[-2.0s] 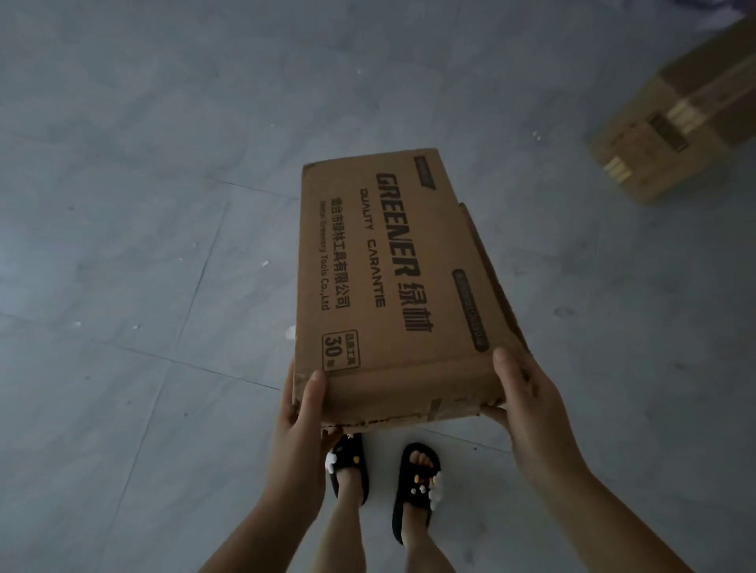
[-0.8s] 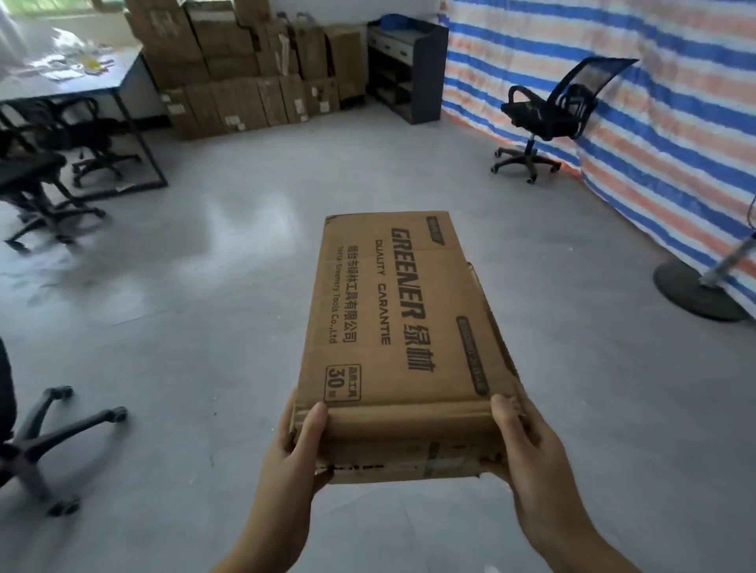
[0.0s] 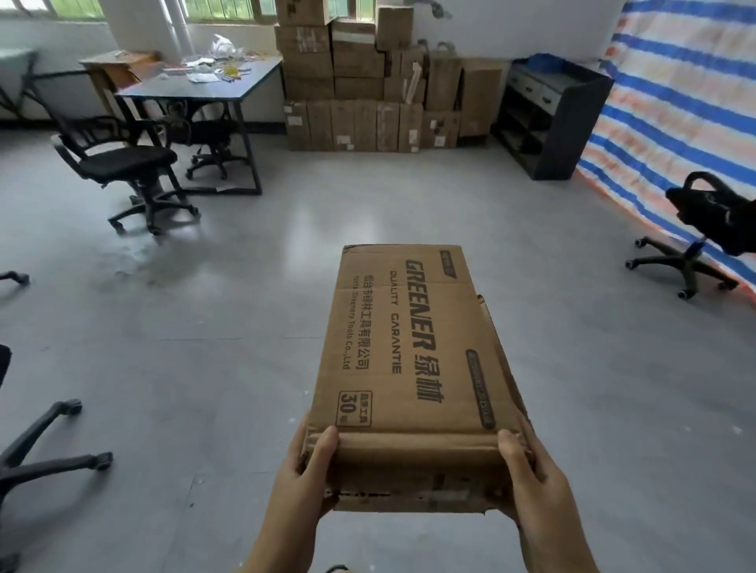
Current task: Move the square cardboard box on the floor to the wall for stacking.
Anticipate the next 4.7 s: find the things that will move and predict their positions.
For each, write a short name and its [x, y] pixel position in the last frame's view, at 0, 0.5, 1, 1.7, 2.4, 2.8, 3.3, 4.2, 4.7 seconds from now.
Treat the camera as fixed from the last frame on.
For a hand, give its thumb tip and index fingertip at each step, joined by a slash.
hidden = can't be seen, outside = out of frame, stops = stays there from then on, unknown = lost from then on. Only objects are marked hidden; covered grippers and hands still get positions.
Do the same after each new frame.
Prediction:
GREENER printed cardboard box: [416, 372] [363, 174] [354, 121] [324, 69] [364, 40] [383, 36] [402, 24] [432, 8] [429, 5]
left hand: [332, 423]/[328, 404] [319, 214]/[315, 215] [324, 151]/[322, 155] [303, 89]/[303, 94] [349, 59]/[351, 59] [369, 53]/[370, 55] [391, 39]/[391, 41] [423, 19]/[424, 19] [421, 9]/[418, 12]
right hand: [511, 434]/[495, 413] [415, 212]/[423, 220] [390, 149]/[395, 155] [350, 90]/[355, 99] [383, 55]/[388, 67] [399, 46]/[402, 56] [417, 35]/[419, 43] [444, 13]/[447, 17] [441, 10]/[441, 14]

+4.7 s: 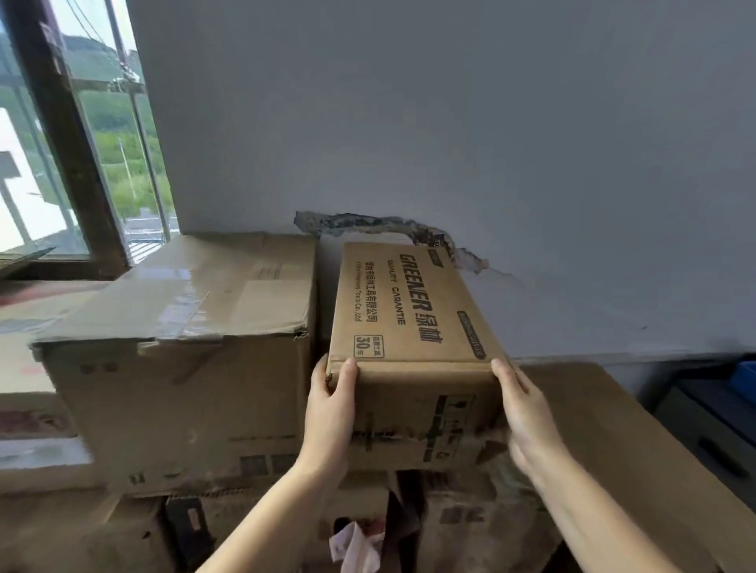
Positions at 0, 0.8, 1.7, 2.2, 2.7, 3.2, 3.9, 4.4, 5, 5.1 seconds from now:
GREENER printed cardboard box: [410, 348] [393, 343] [403, 402] [403, 402] hidden hidden hidden hidden hidden hidden
left hand: [350, 356]/[335, 343] [346, 434]/[338, 386] outside unknown
right hand: [492, 353]/[486, 349] [455, 369]/[456, 357] outside unknown

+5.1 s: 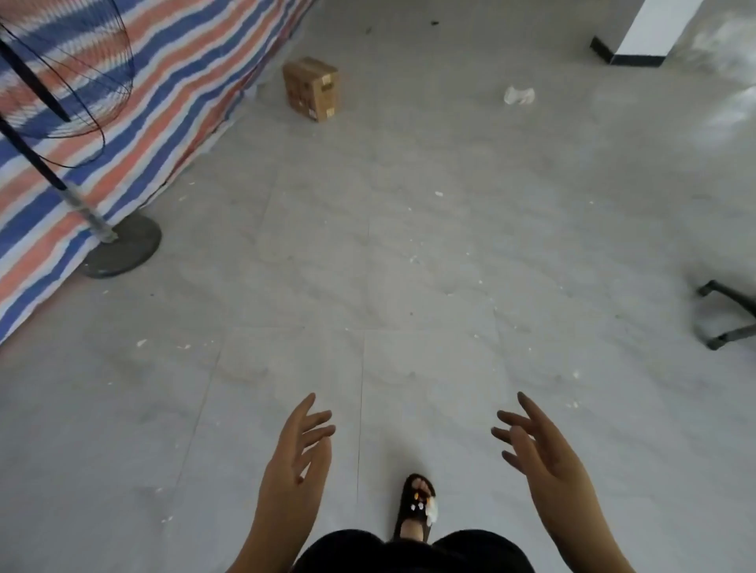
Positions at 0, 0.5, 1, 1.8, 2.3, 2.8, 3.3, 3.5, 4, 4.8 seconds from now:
cardboard box with red-printed tape: [311, 89] [311, 89] [311, 89] [311, 89] [311, 89] [311, 89] [311, 89] [311, 89] [311, 87] [302, 28]
left hand: [325, 439]/[324, 399] [310, 227]/[305, 197] [301, 110]/[298, 81] [309, 22]/[306, 5] outside outside outside outside [312, 78]/[307, 84] [296, 1]/[294, 5]
right hand: [511, 432]/[513, 397] [415, 214]/[414, 194] [364, 74]/[370, 96] [356, 15]/[359, 15] outside outside outside outside [334, 67]/[336, 71] outside

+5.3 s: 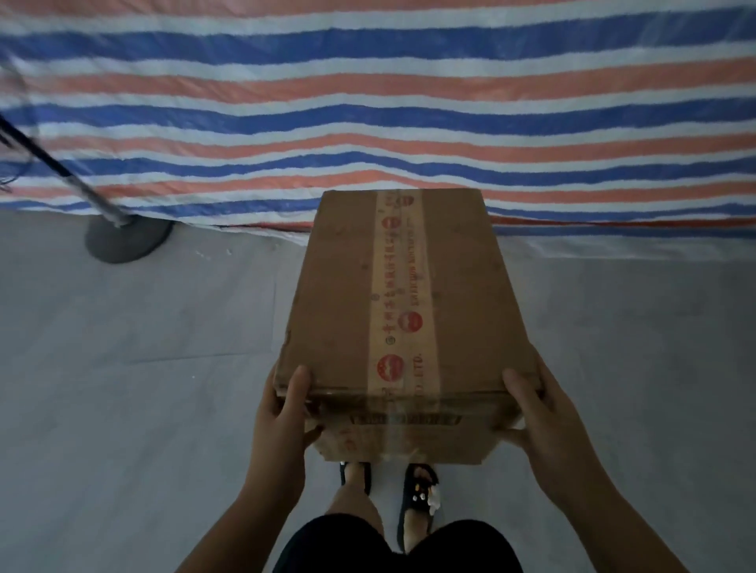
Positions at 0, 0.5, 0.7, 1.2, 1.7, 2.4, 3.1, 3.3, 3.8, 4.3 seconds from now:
cardboard box with red-printed tape: [404, 321] [252, 426] [108, 556] outside outside outside outside outside outside outside
left hand: [301, 364]/[307, 356] outside outside unknown
right hand: [508, 366]/[515, 338] [310, 475]/[320, 420] outside outside outside outside outside outside outside outside

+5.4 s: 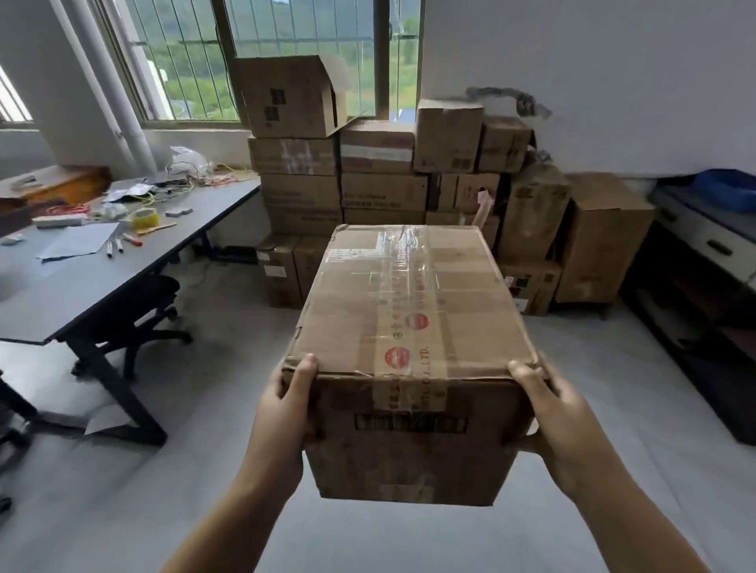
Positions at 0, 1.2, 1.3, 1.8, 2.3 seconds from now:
cardboard box with red-printed tape: [410, 354] [364, 90] [366, 83] [381, 93] [389, 91]
left hand: [313, 354]/[324, 351] [332, 84]/[336, 85] [334, 74]/[338, 76] [357, 65]/[358, 71] [367, 60]/[367, 69]
right hand: [513, 358]/[509, 340] [399, 84]/[404, 77] [398, 72]/[402, 71] [405, 65]/[405, 69] [414, 60]/[412, 66]

